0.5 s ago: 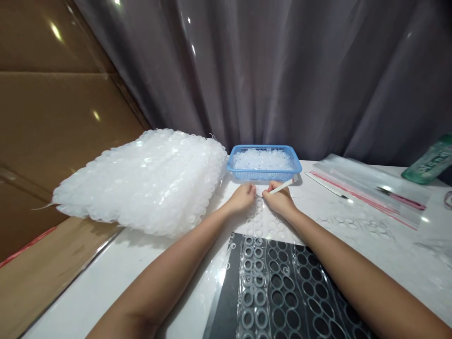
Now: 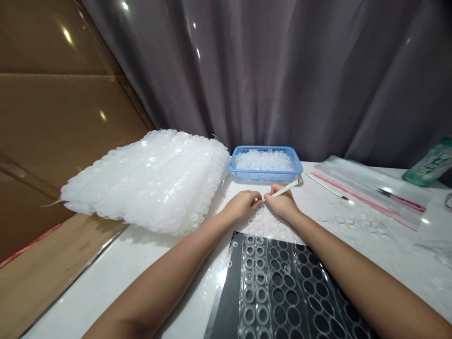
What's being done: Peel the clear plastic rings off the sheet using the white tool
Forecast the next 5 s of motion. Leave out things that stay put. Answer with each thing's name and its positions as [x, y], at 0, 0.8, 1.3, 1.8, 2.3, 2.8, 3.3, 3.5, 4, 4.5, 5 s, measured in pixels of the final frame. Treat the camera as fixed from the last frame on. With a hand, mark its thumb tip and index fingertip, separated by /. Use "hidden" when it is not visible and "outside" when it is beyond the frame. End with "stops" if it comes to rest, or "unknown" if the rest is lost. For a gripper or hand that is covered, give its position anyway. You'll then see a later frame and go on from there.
white pen-shaped tool: [284, 189] [278, 187] [280, 190] [276, 192] [289, 189] [284, 195] [280, 196] [279, 197] [285, 192] [284, 196] [281, 201]
left hand: [262, 201]/[260, 205] [256, 195]/[255, 197] [245, 181]/[244, 191] [256, 201]/[253, 206] [261, 202]/[259, 202] [257, 197]/[255, 205] [255, 205]/[254, 206] [255, 209]/[253, 212] [262, 210]/[257, 210] [260, 209]/[257, 214] [252, 214]/[254, 215]
right hand: [267, 196]/[273, 198] [262, 191]/[268, 195] [263, 193]/[269, 197] [261, 197]/[266, 200] [271, 197]/[279, 200] [269, 202]/[275, 204] [262, 202]/[268, 205] [261, 202]/[267, 206] [269, 203]/[277, 204] [268, 208]/[275, 208] [261, 207]/[268, 210]

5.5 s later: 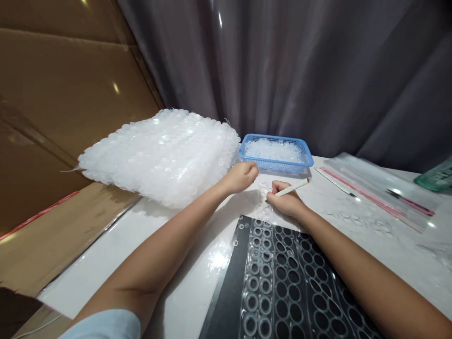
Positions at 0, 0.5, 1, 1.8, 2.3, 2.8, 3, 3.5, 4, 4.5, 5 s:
white pen-shaped tool: [290, 188] [303, 198] [299, 202] [293, 200] [302, 199] [301, 205] [299, 206] [296, 205] [294, 205] [295, 205] [309, 204]
left hand: [259, 174]/[256, 184] [267, 207]/[268, 207] [272, 206]/[264, 207] [263, 208]/[263, 207] [268, 197]/[259, 199] [270, 217]/[267, 220] [268, 211]/[264, 214] [264, 207]/[255, 211] [262, 211]/[260, 211] [266, 215]/[259, 216] [261, 196]/[250, 207]
right hand: [270, 194]/[277, 195] [280, 201]/[288, 204] [277, 204]/[285, 206] [269, 202]/[278, 206] [277, 201]/[285, 205] [278, 209]/[286, 211] [278, 211]/[286, 212] [271, 207]/[279, 212] [270, 208]/[278, 211] [271, 208]/[279, 211] [273, 210]/[283, 211]

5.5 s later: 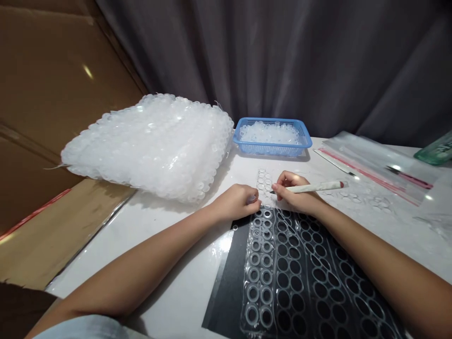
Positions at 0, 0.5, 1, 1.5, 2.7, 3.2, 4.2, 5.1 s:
white pen-shaped tool: [311, 187] [308, 198] [302, 198] [304, 202] [292, 197] [290, 204] [311, 190] [318, 192]
clear plastic ring sheet: [262, 226] [261, 226] [262, 227] [263, 227] [262, 224] [258, 217] [263, 213] [261, 216]
left hand: [259, 203]/[255, 206] [266, 199]/[265, 201] [269, 208]/[265, 210] [253, 183]/[244, 193] [258, 202]/[257, 203] [271, 117]/[269, 124] [287, 135]/[271, 143] [271, 175]/[271, 174]
right hand: [273, 185]/[280, 189] [274, 194]/[286, 203] [274, 198]/[284, 204] [271, 196]/[281, 205] [268, 198]/[276, 203] [265, 199]/[273, 206] [280, 176]/[277, 185] [285, 179]/[285, 181]

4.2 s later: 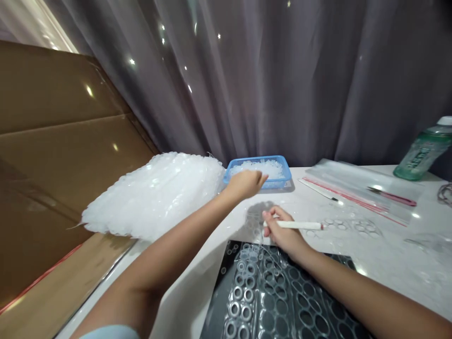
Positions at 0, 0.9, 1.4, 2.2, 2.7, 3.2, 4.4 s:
white pen-shaped tool: [295, 225] [298, 227] [289, 225] [286, 223] [289, 226] [284, 228] [293, 236]
clear plastic ring sheet: [249, 254] [249, 258] [252, 262] [252, 264] [252, 263] [251, 263] [252, 271]
left hand: [267, 176]/[257, 182] [259, 213]/[260, 211] [255, 240]/[264, 238] [263, 238]/[262, 239] [244, 214]/[241, 224] [256, 234]/[256, 237] [264, 248]/[261, 251]
right hand: [264, 214]/[265, 223] [268, 217]/[269, 218] [268, 224]/[275, 235] [267, 226]/[275, 234] [262, 227]/[271, 235] [261, 230]/[267, 235] [270, 239]/[278, 243]

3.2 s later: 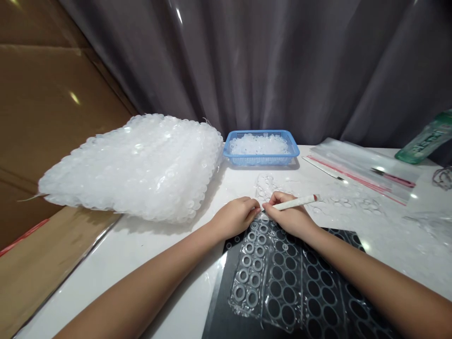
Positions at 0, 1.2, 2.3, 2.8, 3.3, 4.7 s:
white pen-shaped tool: [291, 203] [301, 212] [297, 213] [304, 216] stops
clear plastic ring sheet: [256, 237] [257, 245] [256, 244] [256, 250] stops
left hand: [259, 210]/[259, 212] [270, 223]/[265, 226] [250, 192]/[243, 207] [268, 237]/[268, 234] [247, 189]/[246, 201] [262, 214]/[257, 218]
right hand: [265, 205]/[271, 211] [275, 215]/[285, 219] [271, 213]/[282, 218] [277, 222]/[287, 225] [276, 223]/[286, 225] [266, 217]/[280, 225]

